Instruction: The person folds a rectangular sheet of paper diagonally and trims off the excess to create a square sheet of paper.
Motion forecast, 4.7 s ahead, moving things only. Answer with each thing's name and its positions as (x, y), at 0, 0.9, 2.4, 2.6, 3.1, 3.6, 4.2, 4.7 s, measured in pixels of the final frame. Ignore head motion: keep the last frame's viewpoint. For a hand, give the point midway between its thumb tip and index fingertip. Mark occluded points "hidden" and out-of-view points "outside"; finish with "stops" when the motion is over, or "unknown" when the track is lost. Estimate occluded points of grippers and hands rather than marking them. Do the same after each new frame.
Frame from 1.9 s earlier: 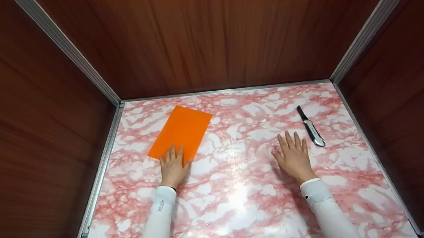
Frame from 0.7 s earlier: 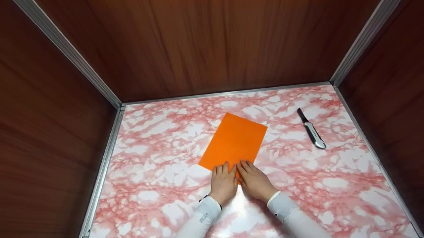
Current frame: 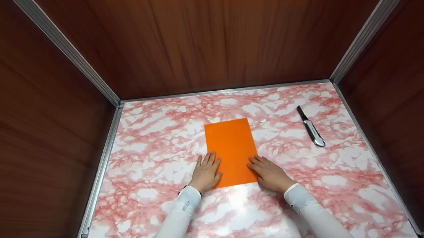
left hand: (225, 162) (238, 172) (235, 167) (233, 165) (226, 163) (224, 157) (227, 147) (235, 158)
right hand: (254, 168) (253, 167) (255, 168) (257, 165) (265, 158) (267, 149) stops

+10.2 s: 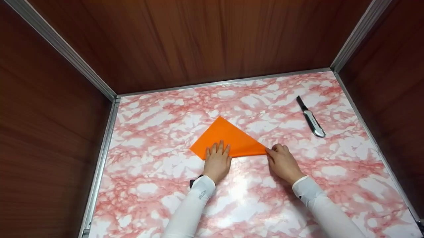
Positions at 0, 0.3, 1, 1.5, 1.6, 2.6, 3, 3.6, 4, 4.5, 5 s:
right hand: (269, 150) (270, 150) (254, 154) (244, 158) stops

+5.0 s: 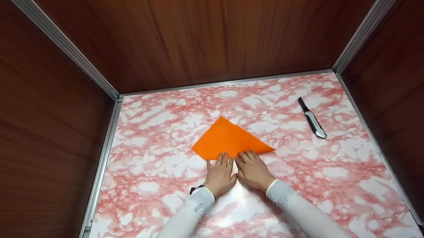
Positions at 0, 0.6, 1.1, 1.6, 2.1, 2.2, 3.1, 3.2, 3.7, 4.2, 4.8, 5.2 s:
right hand: (240, 162) (246, 161) (253, 159) (262, 158) (270, 157) (272, 157) (283, 154) (284, 152) (263, 159) stops

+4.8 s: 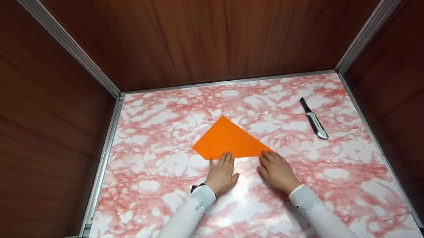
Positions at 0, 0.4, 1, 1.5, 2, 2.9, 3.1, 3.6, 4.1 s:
orange sheet of paper: (230, 141) (229, 141) (229, 141) (230, 141) (238, 142) (243, 145) stops
right hand: (262, 160) (264, 159) (275, 158) (280, 157) (276, 147) (267, 135) (266, 134) (262, 133) (260, 131)

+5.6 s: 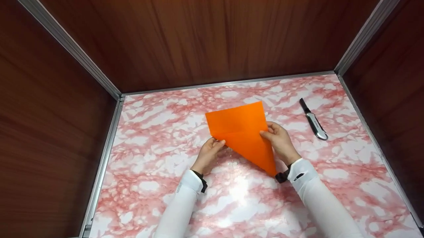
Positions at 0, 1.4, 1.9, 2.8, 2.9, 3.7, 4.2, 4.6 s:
orange sheet of paper: (245, 135) (249, 136) (250, 137) (251, 139) (251, 138) (250, 141) (254, 151) (256, 153)
left hand: (227, 137) (222, 135) (222, 136) (223, 135) (223, 135) (221, 136) (220, 134) (218, 138)
right hand: (262, 126) (273, 128) stops

